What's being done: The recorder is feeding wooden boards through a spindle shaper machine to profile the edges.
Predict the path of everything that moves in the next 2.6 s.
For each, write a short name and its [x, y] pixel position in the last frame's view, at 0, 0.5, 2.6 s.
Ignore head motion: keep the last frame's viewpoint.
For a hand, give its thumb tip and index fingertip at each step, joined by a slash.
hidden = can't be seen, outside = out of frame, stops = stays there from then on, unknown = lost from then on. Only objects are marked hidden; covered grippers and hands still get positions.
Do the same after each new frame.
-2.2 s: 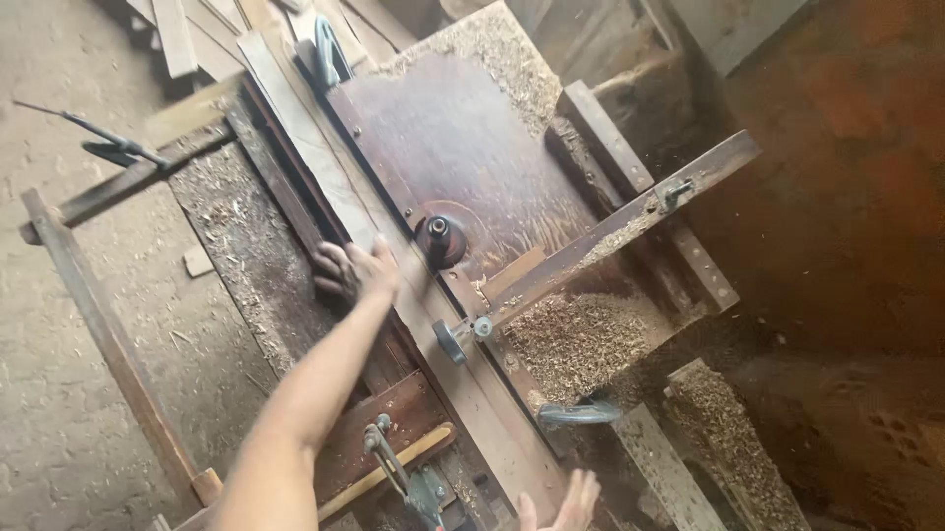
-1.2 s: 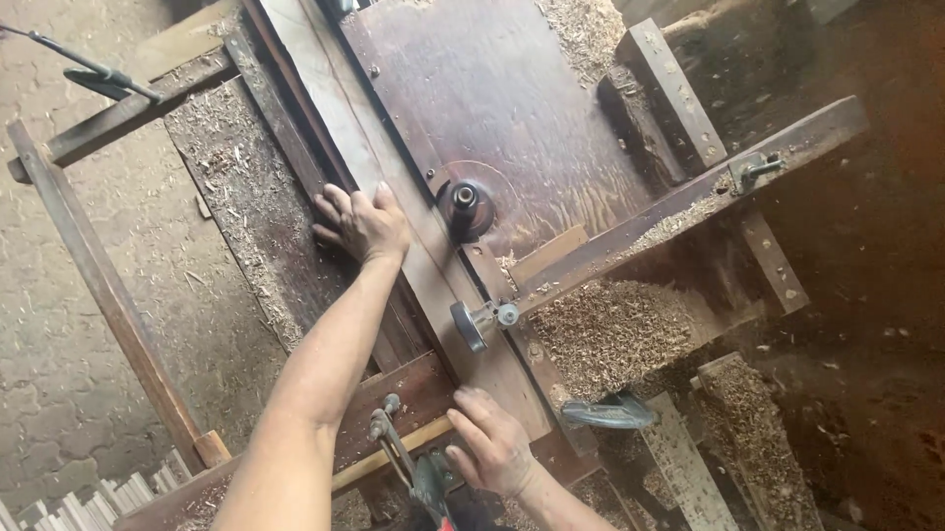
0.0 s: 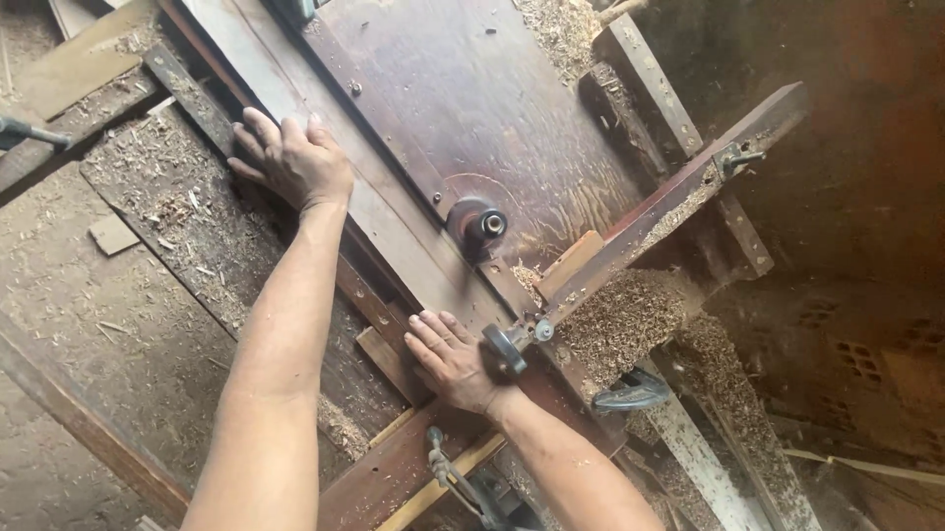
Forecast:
narrow pale wooden board: [351, 162] [331, 131] outside
left hand: [315, 118]/[309, 125] [334, 107]/[300, 108] outside
right hand: [419, 367]/[410, 334] [388, 316]/[374, 286] [463, 504]/[458, 478]

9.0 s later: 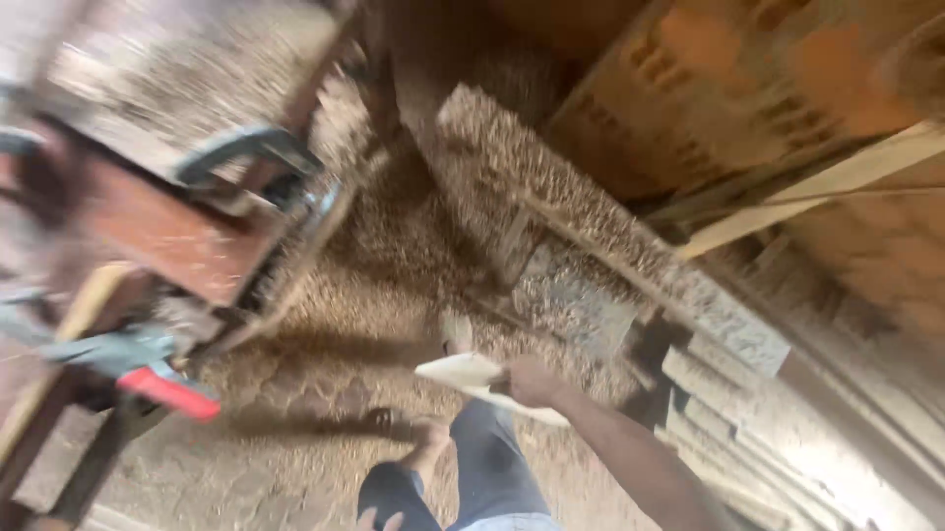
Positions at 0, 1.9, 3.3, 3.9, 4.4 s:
wide pale wooden board: [480, 383] hidden outside outside outside
red-handled toggle clamp: [118, 361] [118, 361] [91, 383] [126, 374] [109, 385]
right hand: [493, 388]/[494, 377] [137, 400]/[142, 362] [25, 454]/[83, 435] [82, 445]/[126, 410] [56, 451]/[99, 399]

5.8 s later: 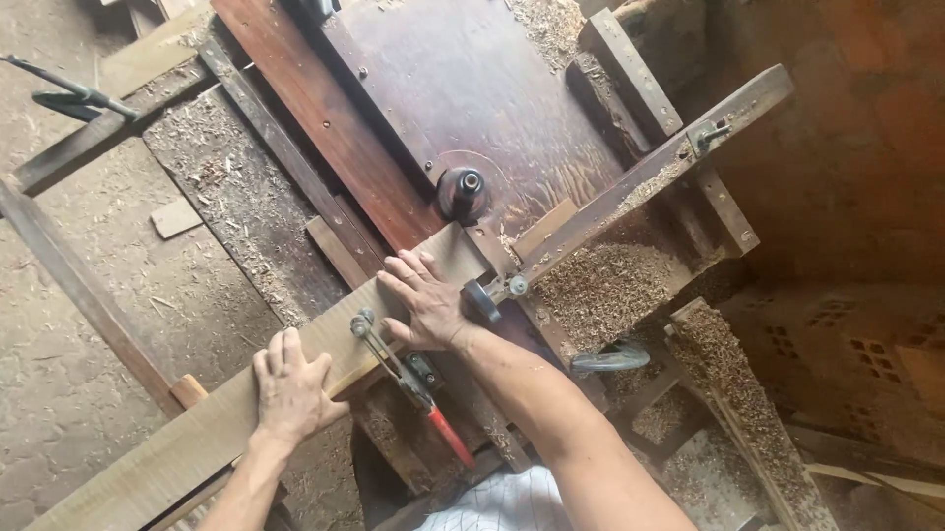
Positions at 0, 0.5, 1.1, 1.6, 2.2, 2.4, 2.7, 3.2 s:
wide pale wooden board: [244, 406] [260, 373] [252, 365] [248, 361] [213, 353] [216, 343] [186, 336] [87, 331]
red-handled toggle clamp: [411, 383] [401, 373] [397, 364] [395, 357] [387, 344] [381, 341] [356, 317] [317, 269]
wooden sliding carriage with fence strip: [354, 386] [353, 366] [349, 354] [347, 354] [332, 340] [327, 337] [296, 318] [201, 307]
left hand: [349, 406]/[327, 363] [341, 394]/[315, 356] [333, 386]/[312, 346] [330, 380]/[309, 338] [320, 364]/[299, 325] [315, 360]/[291, 322] [292, 338]/[267, 302] [251, 307]/[224, 260]
right hand: [387, 326]/[382, 273] [379, 311]/[376, 258] [377, 301]/[373, 252] [374, 297]/[370, 248] [363, 281]/[359, 230] [358, 277]/[355, 225] [332, 253]/[325, 203] [325, 310]/[330, 302]

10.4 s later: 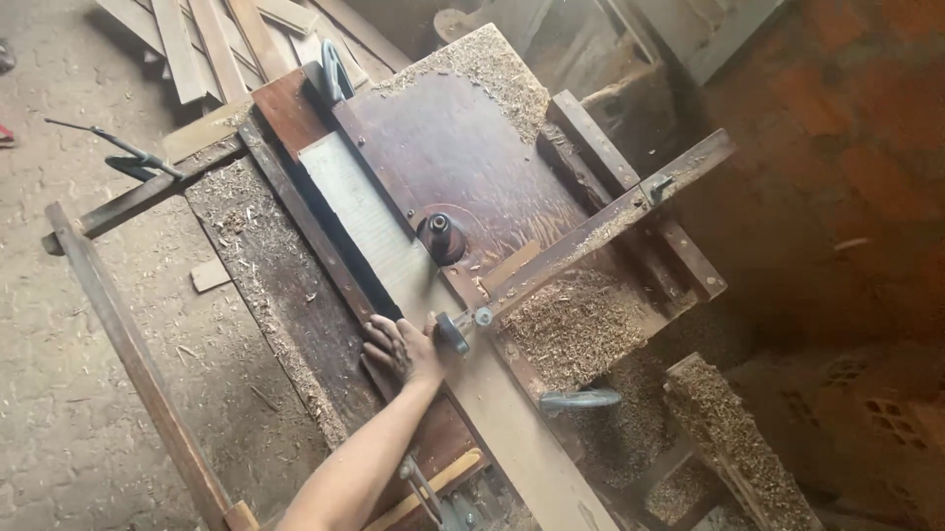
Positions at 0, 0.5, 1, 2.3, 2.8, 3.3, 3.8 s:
wide pale wooden board: [450, 347] [433, 322] [395, 263] [355, 205] [323, 178] [318, 171] [306, 153]
left hand: [431, 313]/[402, 328] [404, 280]/[364, 290] [364, 220]/[331, 230] [420, 300]/[386, 306] [379, 248]/[341, 251] [364, 219]/[331, 226] [339, 193]/[307, 200]

